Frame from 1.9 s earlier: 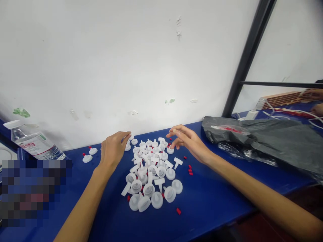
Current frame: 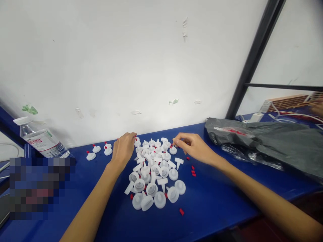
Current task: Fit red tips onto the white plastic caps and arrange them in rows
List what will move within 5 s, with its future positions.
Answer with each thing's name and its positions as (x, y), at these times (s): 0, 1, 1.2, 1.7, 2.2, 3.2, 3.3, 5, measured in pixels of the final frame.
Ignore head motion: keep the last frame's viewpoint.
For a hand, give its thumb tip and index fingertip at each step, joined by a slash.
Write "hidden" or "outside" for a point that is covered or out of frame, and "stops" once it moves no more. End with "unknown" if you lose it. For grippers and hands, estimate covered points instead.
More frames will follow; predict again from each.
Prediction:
white plastic cap: hidden (186, 140) (187, 136) (188, 136) (187, 130) (169, 148) (169, 148) (86, 169)
small red tip: (193, 168) (193, 168) (193, 168) (195, 167) (184, 147) (166, 146) (166, 147) hidden
left hand: (134, 138)/(136, 135) (181, 153)/(184, 153) (190, 165)/(195, 166) (189, 165)/(196, 170) (184, 148)/(185, 150) (165, 147)/(169, 146) (166, 147)/(169, 147) (93, 162)/(91, 163)
right hand: (175, 141)/(176, 148) (181, 138)/(184, 140) (183, 133)/(186, 135) (182, 132)/(185, 134) (184, 128)/(185, 128) (169, 152)/(169, 143) (169, 152)/(169, 143) (176, 140)/(172, 139)

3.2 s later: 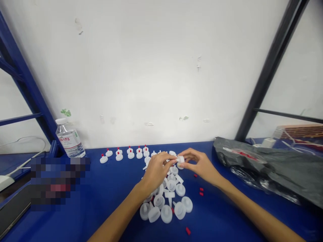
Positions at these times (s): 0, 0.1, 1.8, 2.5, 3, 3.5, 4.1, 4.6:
white plastic cap: (181, 161) (180, 161) (104, 168) (101, 168) stops
small red tip: (177, 159) (177, 159) hidden hidden hidden (96, 163) stops
white plastic cap: (181, 164) (181, 164) (181, 164) (181, 164) (182, 166) (183, 163) (189, 157) (191, 153)
small red tip: (188, 231) (188, 231) (188, 231) (188, 231) (188, 231) (188, 231) (188, 231) (188, 219)
left hand: (176, 160)/(179, 160) (177, 160)/(179, 160) (108, 164)/(106, 164) unknown
right hand: (179, 165)/(179, 157) (180, 165)/(179, 157) (187, 154)/(183, 152) (190, 153)/(186, 152) (184, 162)/(183, 163) (187, 159)/(187, 161) (188, 153)/(187, 154) (188, 151)/(188, 153)

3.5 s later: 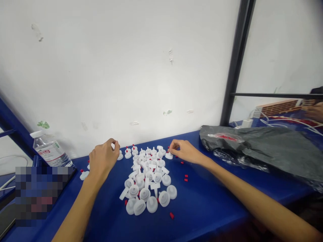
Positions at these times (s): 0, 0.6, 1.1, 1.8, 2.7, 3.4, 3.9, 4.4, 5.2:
white plastic cap: (169, 155) (175, 148) (174, 144) (174, 146) (161, 154) (173, 141) (175, 138) (171, 144) (161, 156)
small red tip: (172, 216) (172, 216) (173, 206) (168, 200) (152, 156) hidden hidden hidden hidden
small red tip: (186, 176) (186, 176) (186, 176) (186, 176) (186, 176) (186, 176) (186, 174) (155, 152) (157, 159)
left hand: (117, 144)/(116, 146) (171, 224)/(181, 209) (174, 213)/(178, 209) (166, 197)/(170, 204) (153, 154)/(153, 157) (170, 166)/(173, 170) (185, 172)/(188, 176) (155, 154)/(156, 155) (157, 159)/(161, 157)
right hand: (171, 152)/(172, 153) (171, 145)/(170, 146) (169, 144)/(170, 145) (169, 146)/(171, 148) (162, 156)/(169, 155) (169, 145)/(171, 140) (170, 144)/(171, 137) (166, 151)/(167, 141) (159, 165)/(160, 153)

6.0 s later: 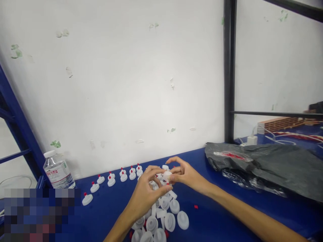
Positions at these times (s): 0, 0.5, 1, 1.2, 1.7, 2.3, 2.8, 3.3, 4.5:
white plastic cap: (168, 175) (153, 169) (134, 176) (120, 193) (116, 191) (110, 192) stops
white plastic cap: hidden hidden hidden hidden hidden hidden (168, 187) (168, 187) (173, 198)
left hand: (171, 186)/(167, 173) (157, 171)/(154, 168) (139, 175)/(137, 177) (127, 191)/(124, 194) (111, 194)/(112, 193) (108, 190)/(110, 188) (124, 167)/(123, 173) (139, 169)/(137, 178) (148, 177)/(147, 185)
right hand: (169, 177)/(167, 165) (174, 160)/(170, 161) (173, 161)/(170, 162) (174, 161)/(171, 162) (173, 162)/(170, 164) (172, 164)/(170, 167) (181, 165)/(180, 167) (182, 172)/(182, 172) (177, 206)/(170, 195)

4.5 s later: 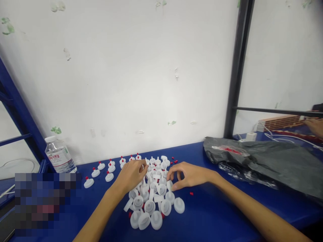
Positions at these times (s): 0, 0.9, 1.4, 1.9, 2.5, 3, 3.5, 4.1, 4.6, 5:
white plastic cap: (170, 185) (171, 175) (182, 147) (188, 141) (173, 155) (165, 165) (166, 165) (124, 168) (120, 175) (122, 175)
small red tip: (186, 175) (186, 175) (186, 175) (188, 174) (163, 162) (161, 166) (161, 165) hidden hidden hidden
left hand: (147, 166)/(145, 173) (146, 165)/(144, 171) (163, 160)/(164, 163) (189, 177)/(189, 174) (163, 161)/(164, 162) (162, 166)/(163, 166) (163, 165)/(164, 166) (120, 163)/(122, 165) (118, 170)/(120, 171) (126, 164)/(123, 165)
right hand: (174, 192)/(168, 182) (173, 179)/(170, 175) (183, 146)/(181, 148) (187, 142)/(184, 142) (174, 158)/(170, 152) (167, 171)/(163, 162) (167, 169)/(164, 162) (173, 154)/(170, 152) (175, 155)/(171, 155) (172, 167)/(165, 161)

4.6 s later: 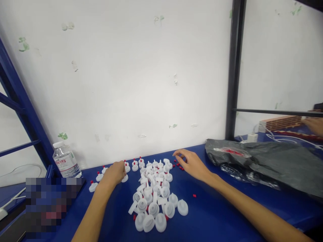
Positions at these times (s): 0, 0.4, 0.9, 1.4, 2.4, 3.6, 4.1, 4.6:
white plastic cap: (169, 177) (169, 177) (169, 177) (178, 156) (182, 155) (176, 156) (172, 161) (171, 163)
small red tip: (194, 196) (194, 196) (194, 196) (194, 196) (194, 196) (158, 160) (163, 161) (167, 163)
left hand: (122, 174)/(124, 174) (130, 167)/(127, 169) (147, 164)/(146, 169) (189, 185)/(188, 186) (192, 183)/(192, 183) (159, 160)/(160, 159) (166, 162)/(163, 160) (170, 163)/(169, 162)
right hand: (177, 157)/(173, 157) (174, 169)/(167, 164) (171, 175)/(167, 173) (178, 152)/(179, 153) (177, 155)/(176, 154) (175, 156)/(175, 155) (173, 164)/(171, 159) (173, 164)/(171, 159)

